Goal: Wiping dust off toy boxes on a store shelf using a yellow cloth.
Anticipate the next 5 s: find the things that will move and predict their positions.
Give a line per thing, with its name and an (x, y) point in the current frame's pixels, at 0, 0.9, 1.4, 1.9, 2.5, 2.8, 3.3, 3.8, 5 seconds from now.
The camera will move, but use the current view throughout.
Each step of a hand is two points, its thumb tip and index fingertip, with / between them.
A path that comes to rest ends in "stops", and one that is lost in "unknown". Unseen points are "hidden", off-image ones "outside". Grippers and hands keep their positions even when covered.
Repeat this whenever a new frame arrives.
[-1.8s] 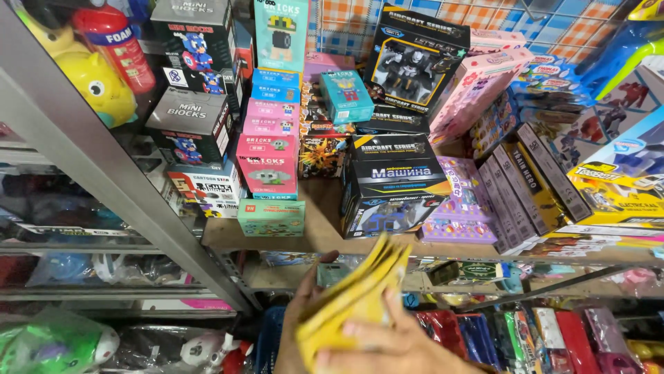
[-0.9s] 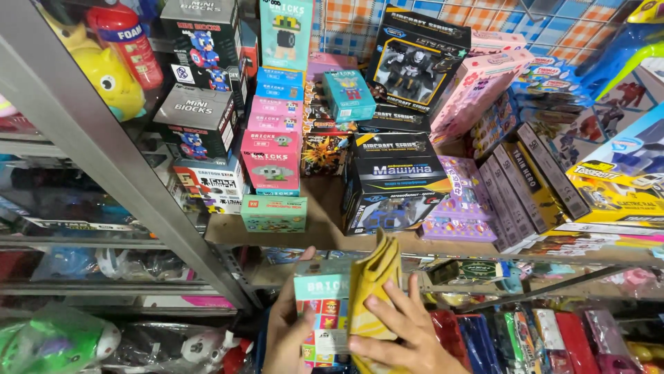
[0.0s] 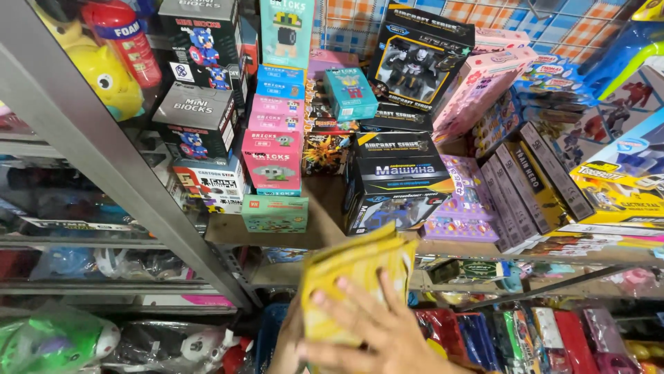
yellow cloth: (355, 291) (338, 318) (361, 307) (361, 290) (367, 302) (378, 297) (374, 300) (379, 308) (356, 303)
mint green Bricks box: hidden (324, 281) (314, 301) (315, 325) (314, 316) (321, 320) (320, 325) (335, 322) hidden
left hand: (299, 287)/(322, 273) (302, 280)/(327, 255) (291, 280)/(312, 246) (291, 288)/(325, 276) (284, 278)/(306, 244) (299, 295)/(333, 264) (295, 290)/(323, 259) (348, 361)/(335, 264) (351, 352)/(338, 271)
right hand: (323, 358)/(302, 347) (342, 359)/(318, 333) (360, 363)/(337, 342) (355, 371)/(326, 312) (360, 366)/(346, 357) (361, 362)/(343, 338) (359, 352)/(342, 336) (384, 361)/(366, 337) (360, 363)/(340, 351)

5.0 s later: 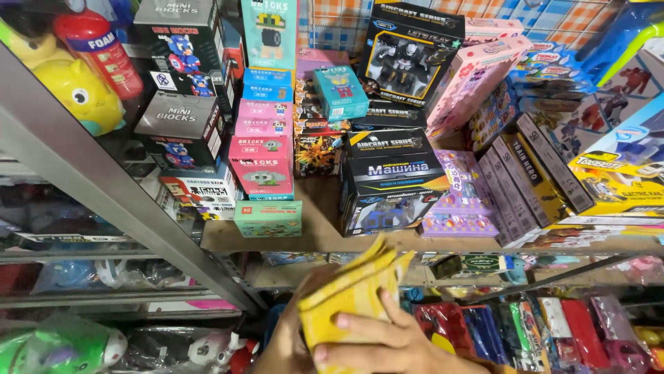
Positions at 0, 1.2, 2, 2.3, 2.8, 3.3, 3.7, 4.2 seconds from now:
yellow cloth: (351, 303) (332, 315) (336, 317) (333, 318) (363, 305) (399, 288) (372, 297) (370, 290)
mint green Bricks box: hidden (304, 289) (311, 283) (306, 284) (323, 313) (334, 298) (320, 278) (318, 287)
left hand: (346, 354)/(331, 272) (264, 280)/(322, 244) (290, 275)/(332, 252) (285, 288)/(331, 274) (288, 293)/(301, 238) (329, 285)/(296, 241) (315, 337)/(329, 271) (307, 284)/(335, 273)
right hand: (356, 364)/(334, 354) (341, 372)/(312, 369) (331, 372)/(298, 357) (338, 363)/(312, 334) (366, 357)/(347, 302) (395, 322)/(402, 276) (349, 343)/(329, 322) (343, 348)/(323, 303)

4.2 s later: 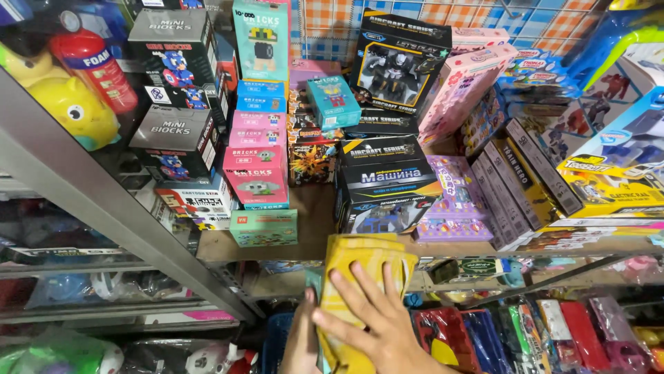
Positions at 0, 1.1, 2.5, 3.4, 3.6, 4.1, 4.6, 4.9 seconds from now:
yellow cloth: (363, 296) (419, 239) (417, 251) (413, 248) (414, 256) (439, 270) (378, 290) (368, 290)
mint green Bricks box: (314, 296) (263, 42) (255, 45) stops
teal Bricks box with robot picture: (333, 102) (333, 102) (331, 91) (335, 92) (341, 70) (380, 248) (335, 299) (339, 323)
left hand: (303, 293)/(331, 282) (253, 29)/outside (332, 105)/(311, 41) (328, 108)/(317, 36) (333, 89)/(320, 6) (360, 288)/(377, 184) (289, 271)/(319, 239) (295, 288)/(332, 284)
right hand: (339, 355)/(318, 310) (428, 222)/(400, 215) (430, 237)/(410, 227) (446, 269)/(419, 238) (450, 279)/(420, 246) (463, 280)/(451, 248) (375, 314)/(368, 270) (347, 363)/(327, 331)

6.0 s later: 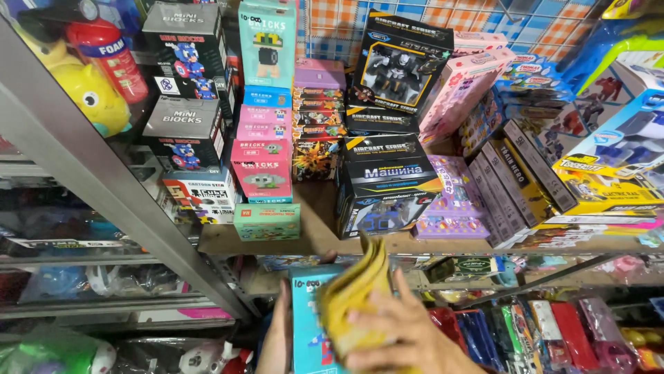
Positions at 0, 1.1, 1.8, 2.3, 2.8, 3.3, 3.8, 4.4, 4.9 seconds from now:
yellow cloth: (358, 303) (352, 324) (348, 291) (352, 317) (334, 315) (371, 295) (356, 285) (374, 291) (352, 318)
teal Bricks box with robot picture: (316, 320) (324, 308) (319, 363) (318, 313) (320, 281) (313, 323) (316, 360) (322, 323) (318, 304)
left hand: (282, 278)/(333, 258) (283, 285)/(334, 260) (299, 288)/(344, 279) (288, 285)/(340, 272) (303, 347)/(340, 330) (281, 283)/(334, 261) (300, 290)/(342, 277) (290, 290)/(335, 278) (268, 280)/(322, 252)
right hand: (371, 360)/(349, 350) (375, 368)/(347, 359) (358, 363)/(320, 352) (382, 368)/(354, 355) (346, 360)/(308, 358) (366, 360)/(345, 349) (350, 359)/(324, 351) (364, 358)/(341, 348) (366, 365)/(347, 353)

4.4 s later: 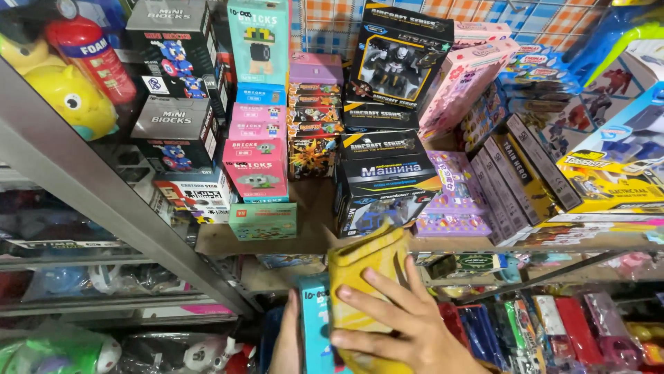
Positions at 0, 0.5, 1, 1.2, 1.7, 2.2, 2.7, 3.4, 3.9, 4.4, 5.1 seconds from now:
yellow cloth: (370, 296) (347, 326) (341, 318) (341, 312) (394, 312) (381, 330) (376, 284) (381, 326) (386, 298) (380, 320) (385, 289)
teal Bricks box with robot picture: (320, 327) (314, 309) (317, 289) (318, 298) (320, 327) (324, 326) (332, 324) (329, 334) (333, 331) (328, 333) (337, 325)
left hand: (287, 294)/(333, 281) (263, 286)/(318, 256) (284, 295)/(332, 280) (280, 298)/(331, 285) (288, 322)/(316, 262) (319, 310)/(295, 254) (318, 312)/(304, 269) (321, 323)/(308, 270) (315, 320)/(297, 267) (318, 328)/(299, 273) (318, 316)/(301, 261)
right hand: (361, 366)/(337, 355) outside/(342, 362) outside/(318, 367) outside (409, 359)/(382, 323) (396, 325)/(378, 277) (393, 322)/(371, 277) (398, 340)/(385, 277) (387, 346)/(380, 284) (375, 351)/(373, 283) (377, 360)/(373, 304)

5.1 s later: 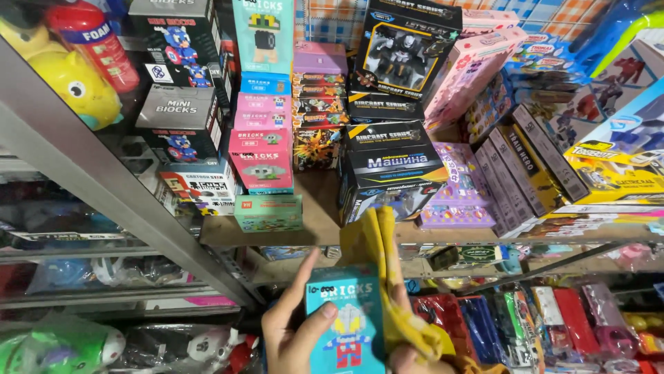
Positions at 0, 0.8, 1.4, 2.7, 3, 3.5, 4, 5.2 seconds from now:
yellow cloth: (389, 286) (400, 277) (389, 299) (403, 299) (407, 304) (407, 291) (410, 275) (399, 303)
teal Bricks box with robot picture: (345, 320) (344, 303) (335, 316) (339, 311) (339, 312) (349, 314) (370, 324) (352, 316)
left hand: (327, 311)/(309, 256) (337, 312)/(307, 266) (330, 318)/(300, 280) (333, 313)/(307, 281) (336, 315)/(309, 282) (336, 313)/(309, 280) (367, 336)/(329, 285) (347, 325)/(317, 260)
right hand: (382, 356)/(377, 300) (439, 300)/(416, 242) (420, 304)/(401, 247) (426, 327)/(400, 263) (440, 313)/(417, 245) (433, 322)/(405, 253) (439, 307)/(407, 233) (425, 322)/(390, 258)

